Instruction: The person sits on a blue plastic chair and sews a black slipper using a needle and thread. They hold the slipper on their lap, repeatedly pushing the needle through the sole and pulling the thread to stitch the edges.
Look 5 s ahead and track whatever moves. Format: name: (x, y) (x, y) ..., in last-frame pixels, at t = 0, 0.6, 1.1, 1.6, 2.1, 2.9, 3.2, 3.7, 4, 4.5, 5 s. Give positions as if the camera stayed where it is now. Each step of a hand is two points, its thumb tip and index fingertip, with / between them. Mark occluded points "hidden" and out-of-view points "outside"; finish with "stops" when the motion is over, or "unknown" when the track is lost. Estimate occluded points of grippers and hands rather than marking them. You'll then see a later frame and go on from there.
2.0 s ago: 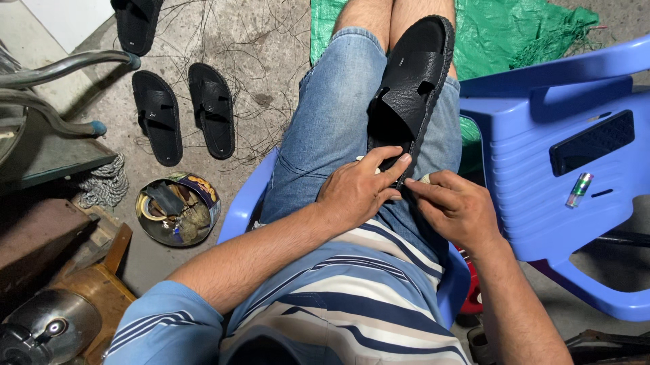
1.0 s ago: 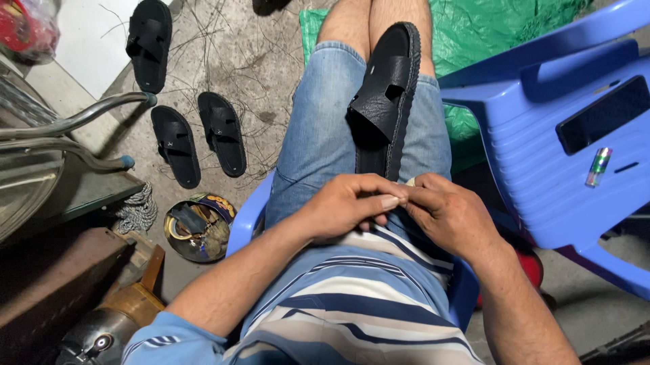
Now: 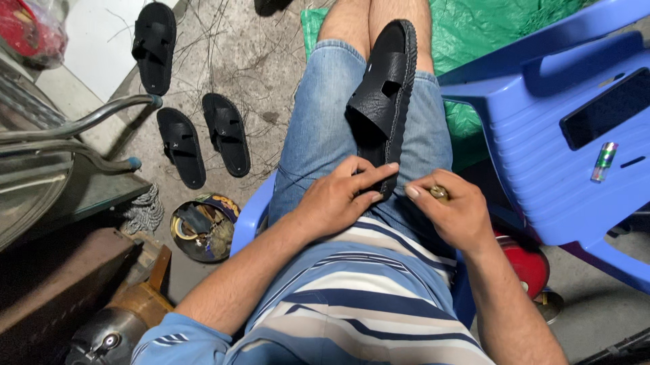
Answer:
black slipper: (384, 107) (382, 109) (379, 111) (366, 111) (379, 109) (379, 112) (384, 107) (385, 97) (382, 103) (392, 118) (389, 113)
stitching awl needle: (437, 192) (392, 195) (582, 180) (422, 183) (420, 194) (398, 180) (403, 178) (404, 174) (400, 178) (398, 191) (402, 188)
black sewing thread: (305, 179) (352, 192) (389, 183) (366, 183) (383, 190) (351, 181) (306, 163) (301, 164) (301, 164) (306, 171) (304, 178)
left hand: (379, 195)/(395, 164) (364, 194)/(362, 154) (347, 196)/(356, 185) (335, 180)/(348, 192) (364, 187)/(378, 161) (332, 173)/(342, 147) (382, 193)/(385, 151) (387, 187)/(390, 148) (382, 191)/(381, 144) (359, 213)/(360, 207) (372, 200)/(385, 181)
right hand: (408, 188)/(408, 184) (373, 195)/(368, 187) (608, 174)/(592, 155) (396, 186)/(396, 181) (397, 199)/(399, 192) (409, 195)/(391, 181) (417, 198)/(394, 182) (410, 188)/(398, 177) (404, 196)/(393, 182) (403, 207)/(387, 193) (399, 204)/(389, 187)

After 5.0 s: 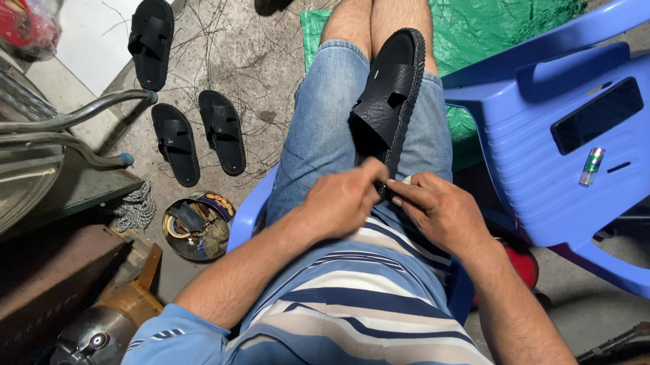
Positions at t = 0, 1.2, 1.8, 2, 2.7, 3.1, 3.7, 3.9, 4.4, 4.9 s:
black slipper: (389, 112) (381, 114) stops
stitching awl needle: (401, 186) (427, 193) (419, 189) (429, 193) (418, 191) (414, 189) (421, 190) (418, 192) (426, 178) (401, 179)
black sewing thread: (305, 174) (306, 167) (307, 166) (370, 184) (427, 181) (495, 178) (492, 174) (493, 175) (321, 174) (297, 159)
left hand: (372, 196)/(384, 178) (394, 201)/(398, 176) (377, 178)/(378, 172) (361, 197)/(368, 174) (356, 187)/(360, 166) (355, 200)/(356, 196) (365, 185)/(374, 169) (359, 182)/(371, 164) (126, 125)/(106, 125) (376, 195)/(378, 152)
right hand: (398, 201)/(388, 184) (412, 195)/(414, 169) (388, 189)/(391, 181) (405, 194)/(399, 195) (586, 178)/(599, 161) (395, 190)/(397, 184) (395, 193)/(394, 188) (397, 197)/(404, 197) (428, 197)/(412, 175) (410, 194)/(392, 182)

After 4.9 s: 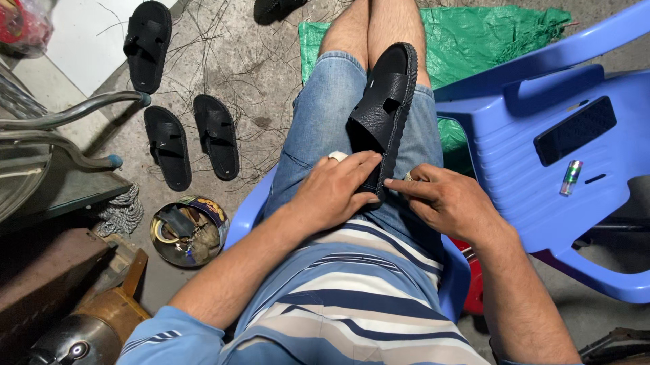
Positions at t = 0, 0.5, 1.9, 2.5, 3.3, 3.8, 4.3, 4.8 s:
left hand: (376, 199)/(380, 157) (382, 197)/(386, 155) (362, 216)/(358, 213) (375, 192)/(399, 168) (369, 200)/(374, 164) (381, 195)/(384, 155) (382, 194)/(386, 156) (373, 193)/(376, 156)
right hand: (409, 198)/(392, 186) (411, 197)/(390, 182) (399, 205)/(392, 192) (399, 205)/(387, 184) (408, 202)/(393, 187) (411, 197)/(392, 183) (411, 199)/(392, 184) (397, 206)/(387, 189)

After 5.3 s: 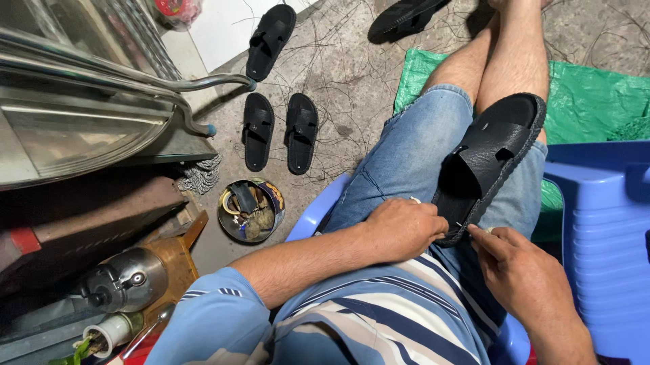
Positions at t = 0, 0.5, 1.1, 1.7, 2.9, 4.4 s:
stitching awl needle: (477, 230) (486, 235) (483, 233) (535, 256) hidden (527, 229)
black sewing thread: (374, 185) (378, 187) (384, 190) hidden (537, 250) (419, 197)
left hand: (442, 235)/(439, 233) (468, 234)/(477, 235) (451, 222)/(479, 203) (463, 222)/(487, 211) (439, 222)/(444, 217) (402, 167)/(408, 164)
right hand: (479, 249)/(472, 227) (476, 249)/(472, 240) (479, 249)/(472, 229) (540, 279)/(522, 244) outside (527, 245)/(512, 220)

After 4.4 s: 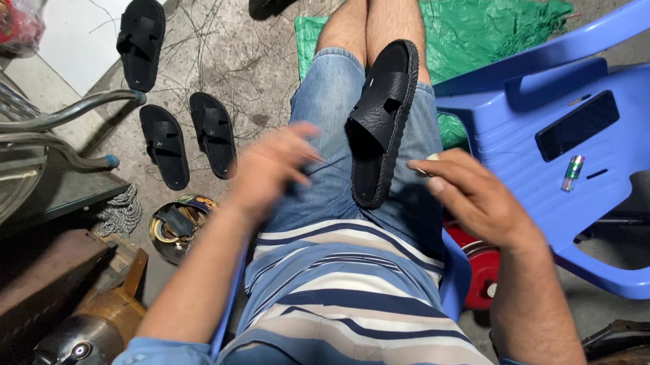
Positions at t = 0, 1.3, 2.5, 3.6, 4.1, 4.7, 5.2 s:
black slipper: (382, 122) (386, 111) (399, 120) (394, 120) (393, 123) (402, 124) (393, 125)
stitching awl needle: (425, 172) (403, 179) (405, 190) (412, 200) (597, 191) (423, 185) (421, 194)
black sewing thread: (330, 170) hidden (303, 174) (367, 194) (411, 177) (379, 183) (394, 193)
left hand: (299, 148)/(309, 141) (388, 192)/(390, 153) (379, 188)/(388, 182) (361, 205)/(369, 164) (360, 192)/(364, 181) (362, 193)/(375, 190) (377, 194)/(385, 170)
right hand: (428, 188)/(411, 169) (408, 196)/(393, 181) (401, 201)/(391, 186) (390, 200)/(382, 189) (630, 153)/(635, 149) (403, 188)/(403, 182) (402, 201)/(411, 199)

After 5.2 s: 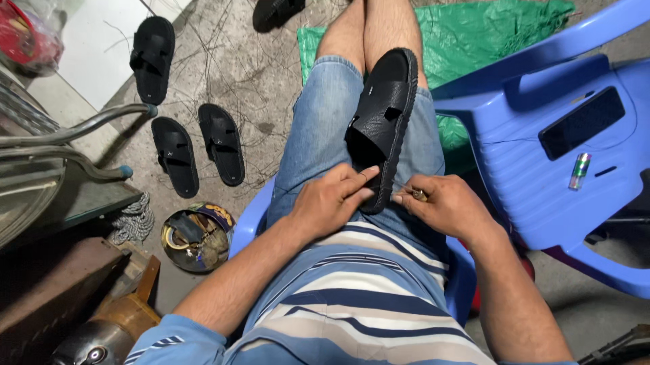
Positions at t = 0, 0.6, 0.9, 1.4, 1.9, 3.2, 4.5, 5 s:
stitching awl needle: (416, 194) (403, 184) (403, 184) (401, 178) (398, 188) (433, 192) (421, 185) (421, 190)
black sewing thread: (391, 195) (320, 172) (307, 168) (308, 166) (306, 183) (307, 179) (369, 180) (394, 194)
left hand: (373, 195)/(380, 172) (214, 149)/(210, 124) (378, 199)/(383, 161) (388, 192)/(391, 157) (369, 205)/(368, 202) (371, 204)/(382, 167) (378, 206)/(383, 181) (378, 196)/(385, 167)
right hand: (398, 202)/(407, 200) (412, 197)/(394, 182) (411, 197)/(394, 183) (403, 190)/(393, 178) (402, 203)/(390, 190) (410, 193)/(405, 198) (400, 186)/(405, 185) (400, 197)/(405, 198)

